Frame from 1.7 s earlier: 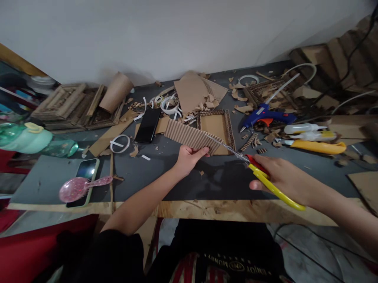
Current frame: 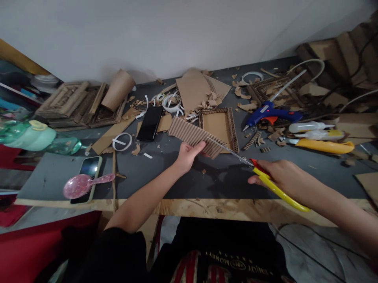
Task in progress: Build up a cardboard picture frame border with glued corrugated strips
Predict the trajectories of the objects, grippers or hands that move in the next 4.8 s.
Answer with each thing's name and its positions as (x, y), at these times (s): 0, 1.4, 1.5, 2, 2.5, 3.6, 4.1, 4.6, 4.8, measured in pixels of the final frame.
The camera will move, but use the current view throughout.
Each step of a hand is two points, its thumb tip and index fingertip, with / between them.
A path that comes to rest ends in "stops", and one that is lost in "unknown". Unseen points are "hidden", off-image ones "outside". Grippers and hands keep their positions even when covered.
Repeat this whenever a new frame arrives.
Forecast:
red and yellow scissors: (260, 171) (253, 174) (251, 172) (254, 172) (262, 173) (258, 178) (262, 173) stops
corrugated cardboard sheet: (196, 138) (203, 147) (202, 146) (203, 146) (214, 149) (215, 152) (217, 154) stops
left hand: (205, 142)/(204, 143) (208, 145)/(204, 147) (208, 145)/(204, 148) (210, 148)/(206, 148) (208, 146)/(205, 148) (208, 146)/(203, 151) (207, 143)/(203, 149) stops
right hand: (243, 176)/(261, 179) (236, 178)/(250, 183) (234, 177)/(248, 181) (237, 175)/(253, 182) (246, 180)/(263, 184) (250, 184)/(261, 200) (254, 179)/(264, 189) (254, 180)/(262, 185) (246, 179)/(260, 185)

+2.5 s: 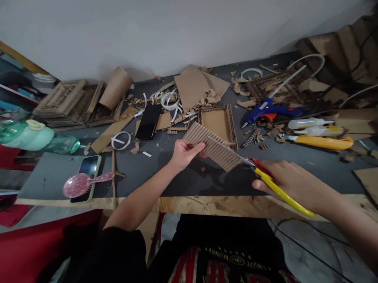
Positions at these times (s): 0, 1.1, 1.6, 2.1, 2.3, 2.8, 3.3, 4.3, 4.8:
red and yellow scissors: (260, 170) (256, 175) (260, 170) (261, 169) (258, 169) (259, 168) (255, 170) (241, 167) (244, 163)
corrugated cardboard sheet: (213, 147) (213, 149) (215, 151) (217, 153) (217, 153) (216, 152) (220, 157) (215, 159) (204, 155)
left hand: (206, 143)/(203, 146) (206, 144)/(201, 149) (205, 140)/(202, 146) (207, 143)/(203, 147) (206, 143)/(203, 145) (204, 140)/(203, 144) (207, 146)/(206, 152) (207, 144)/(206, 149) (195, 133)/(192, 140)
right hand: (244, 176)/(261, 181) (248, 180)/(259, 196) (252, 176)/(262, 186) (252, 177)/(260, 181) (244, 176)/(259, 181) (242, 172)/(264, 179) (239, 175)/(257, 180) (223, 171)/(241, 176) (235, 171)/(254, 180)

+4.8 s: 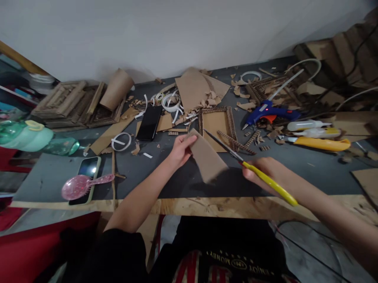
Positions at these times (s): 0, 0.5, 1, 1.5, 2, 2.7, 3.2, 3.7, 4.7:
red and yellow scissors: (247, 164) (286, 148) (299, 148) (301, 148) (301, 148) (301, 148) (301, 148) (301, 148) (297, 147)
corrugated cardboard sheet: (206, 156) (191, 126) stops
narrow corrugated strip: (235, 143) (235, 143) (235, 143) (232, 139) (221, 149) stops
left hand: (198, 134)/(194, 141) (181, 127)/(165, 116) (197, 142)/(207, 142) (198, 146)/(208, 145) (208, 150)/(209, 149) (208, 148)/(208, 149) (207, 148)/(207, 149) (208, 148)/(207, 149) (226, 152)/(224, 153)
right hand: (238, 172)/(257, 182) (271, 150)/(282, 159) (301, 145)/(301, 141) (240, 140)/(236, 141) (230, 150)/(226, 150) (241, 148)/(234, 146) (241, 149)/(235, 150) (239, 149)/(234, 148) (295, 149)/(297, 140)

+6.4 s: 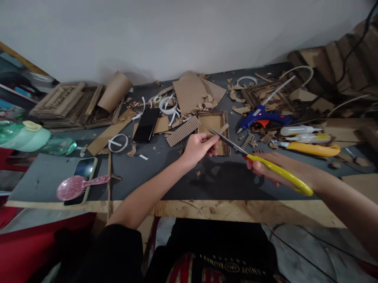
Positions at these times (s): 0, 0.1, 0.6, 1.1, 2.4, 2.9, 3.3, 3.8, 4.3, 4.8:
red and yellow scissors: (254, 158) (251, 156) (249, 150) (283, 156) (287, 160) stops
narrow corrugated strip: (214, 136) (213, 135) (211, 133) (207, 134) (216, 153) (217, 154) stops
left hand: (220, 136)/(216, 145) (220, 133)/(215, 142) (218, 129)/(212, 139) (206, 136)/(216, 134) (208, 156)/(205, 154) (209, 155)/(205, 155) (210, 156)/(205, 157) stops
right hand: (247, 166)/(251, 174) (245, 160)/(251, 172) (236, 150)/(255, 165) (270, 161)/(290, 165) (228, 151)/(226, 151) (228, 153)/(226, 153) (229, 152)/(226, 153) (229, 155)/(227, 156) stops

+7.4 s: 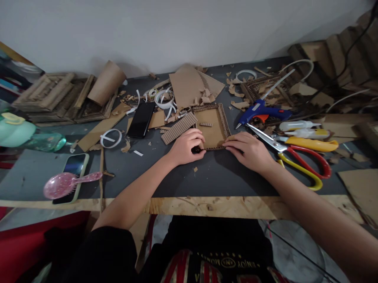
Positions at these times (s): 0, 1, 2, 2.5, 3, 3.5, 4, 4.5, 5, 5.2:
red and yellow scissors: (287, 155) (287, 155) (287, 155) (286, 155) (264, 160) (245, 158) (239, 160) (238, 162) (238, 158) (260, 154)
narrow corrugated strip: (214, 148) (214, 148) (198, 152) (198, 147) (199, 145) (199, 143) (199, 144) (199, 145) (197, 144) (198, 142)
left hand: (205, 150)/(201, 151) (205, 150)/(201, 149) (205, 138)/(206, 137) (202, 137)/(205, 135) (206, 139)/(205, 137) (206, 138)/(203, 142) (207, 140)/(205, 146) (207, 141)/(204, 147) (205, 138)/(204, 142) (200, 135)/(202, 134)
right hand: (228, 147)/(222, 148) (228, 147)/(222, 147) (285, 165)/(291, 150) (289, 165)/(297, 155) (246, 166)/(258, 152) (229, 168)/(243, 159) (224, 170)/(238, 164) (224, 172)/(240, 166) (225, 163)/(241, 163) (246, 157)/(262, 158)

